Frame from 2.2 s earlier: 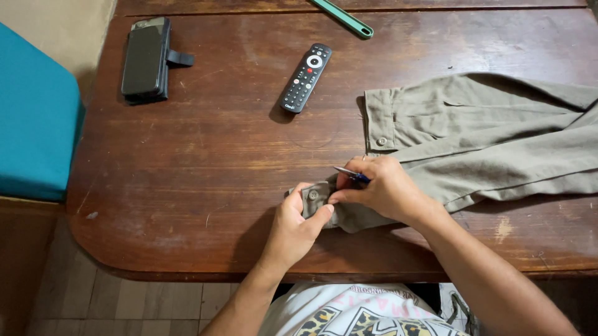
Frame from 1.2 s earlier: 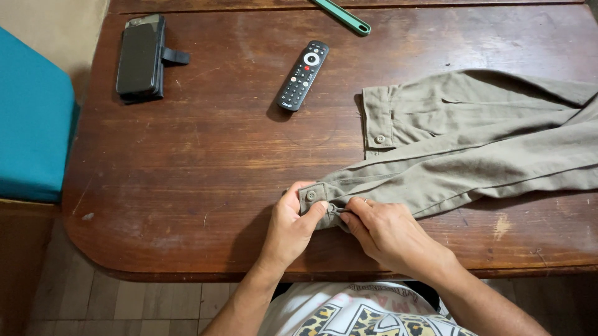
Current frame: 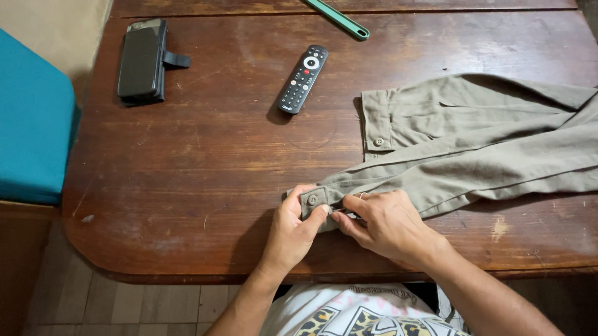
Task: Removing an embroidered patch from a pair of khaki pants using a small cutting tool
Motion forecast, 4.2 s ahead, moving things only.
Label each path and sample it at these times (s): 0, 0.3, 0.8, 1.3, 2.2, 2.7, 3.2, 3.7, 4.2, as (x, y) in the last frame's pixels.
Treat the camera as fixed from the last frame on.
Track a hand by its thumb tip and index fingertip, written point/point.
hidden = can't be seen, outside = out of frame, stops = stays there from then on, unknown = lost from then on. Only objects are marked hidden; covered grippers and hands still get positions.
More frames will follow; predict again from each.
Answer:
khaki pants: (472, 149) (473, 149) (473, 149) (472, 150) (472, 149) (474, 149) (474, 149) (478, 150) (496, 154)
blue thread snips: (348, 214) (348, 224) (348, 226) (345, 224) (333, 213) (337, 214) (342, 217) (365, 216) (417, 234)
right hand: (335, 218)/(355, 216) (337, 232)/(358, 231) (341, 242)/(355, 229) (335, 241)/(358, 223) (337, 226)/(345, 221) (413, 186)/(400, 189) (329, 219)/(335, 212) (353, 218)/(363, 211) (404, 247)/(409, 242)

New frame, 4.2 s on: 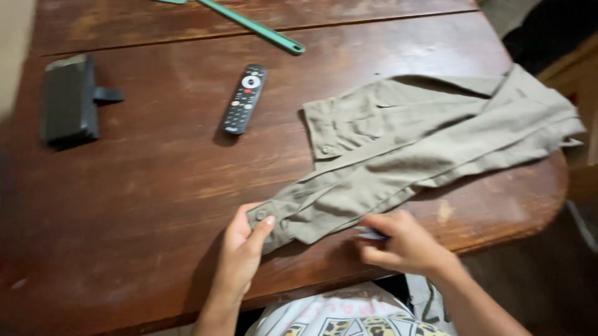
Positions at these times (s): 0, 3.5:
khaki pants: (435, 145) (415, 146)
left hand: (270, 217)/(269, 206) outside
right hand: (362, 247)/(366, 242) (503, 173)/(507, 175)

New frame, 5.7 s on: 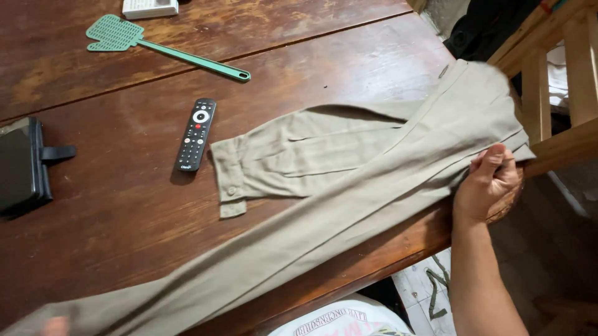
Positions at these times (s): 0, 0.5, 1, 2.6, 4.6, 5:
khaki pants: (360, 187) (350, 198) (345, 198) hidden (322, 165) (304, 177)
blue thread snips: hidden (471, 177) (386, 185) (588, 193) (526, 20) (544, 96)
right hand: (498, 148)/(482, 162) (444, 167)/(453, 172) (375, 189)/(377, 178) (567, 184)/(572, 174) outside/(516, 6) (505, 107)/(516, 100)

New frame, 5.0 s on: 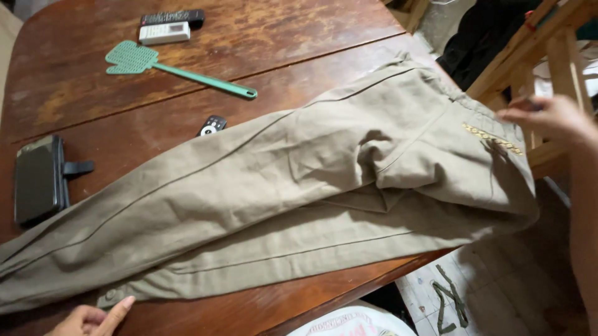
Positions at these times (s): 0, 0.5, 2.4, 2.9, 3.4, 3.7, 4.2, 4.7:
khaki pants: (308, 187) (312, 188) (267, 207) (272, 205) (285, 199) (291, 200) (289, 192) (291, 189)
blue thread snips: (533, 105) hidden (505, 161) (491, 155) (450, 196) (464, 197) stops
left hand: (128, 298)/(101, 322) (138, 264)/(88, 284) unknown
right hand: (497, 117)/(507, 109) (483, 126)/(530, 133) (472, 161)/(481, 161) (467, 153)/(478, 161) (426, 197)/(445, 184) (437, 194)/(454, 196) (445, 195)/(451, 198) (450, 192)/(455, 200)

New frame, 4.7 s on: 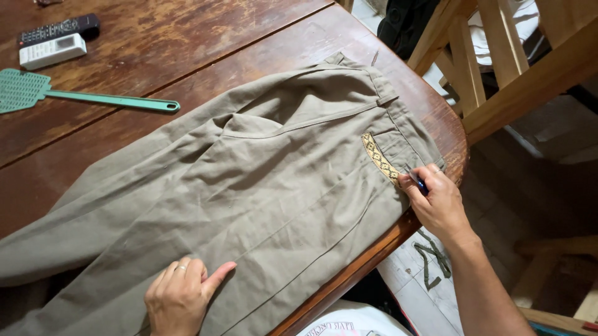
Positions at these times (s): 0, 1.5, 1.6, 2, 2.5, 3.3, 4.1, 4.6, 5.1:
khaki pants: (243, 203) (217, 223) (216, 223) (210, 216) (237, 207) (254, 199) (258, 206) (256, 211) (263, 205)
blue thread snips: (418, 182) (428, 182) (427, 183) (428, 161) (359, 70) (384, 77) (393, 106) (403, 133) (406, 137)
right hand: (401, 177)/(408, 184) (407, 181)/(413, 186) (406, 182)/(413, 186) (402, 161)/(405, 160) (336, 84)/(344, 78) (356, 99)/(351, 78) (361, 122)/(361, 107) (375, 151)/(377, 134) (376, 159)/(384, 146)

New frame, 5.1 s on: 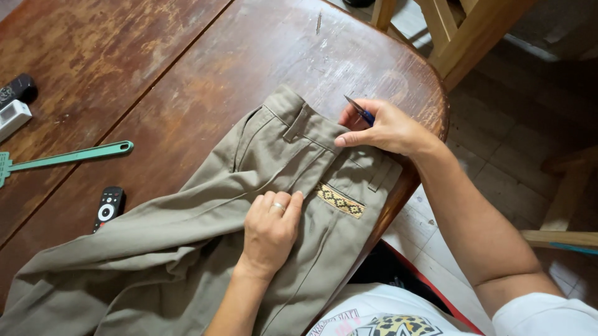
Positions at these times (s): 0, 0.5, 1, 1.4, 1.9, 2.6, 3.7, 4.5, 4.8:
blue thread snips: (362, 111) (351, 120) (348, 119) (347, 119) (347, 119) (346, 119) (348, 119) (351, 115) (352, 114)
left hand: (296, 198)/(298, 194) (295, 188)/(294, 187) (296, 191)/(296, 190) (292, 199)/(298, 198) (289, 201)/(296, 199) (296, 208)/(296, 205) (301, 206)/(298, 207) (300, 204)/(296, 209) (302, 204)/(300, 206)
right hand: (335, 145)/(342, 127) (327, 144)/(336, 139) (332, 143)/(342, 135) (335, 143)/(345, 136) (336, 144)/(345, 137) (337, 145)/(346, 137) (331, 144)/(356, 133) stops

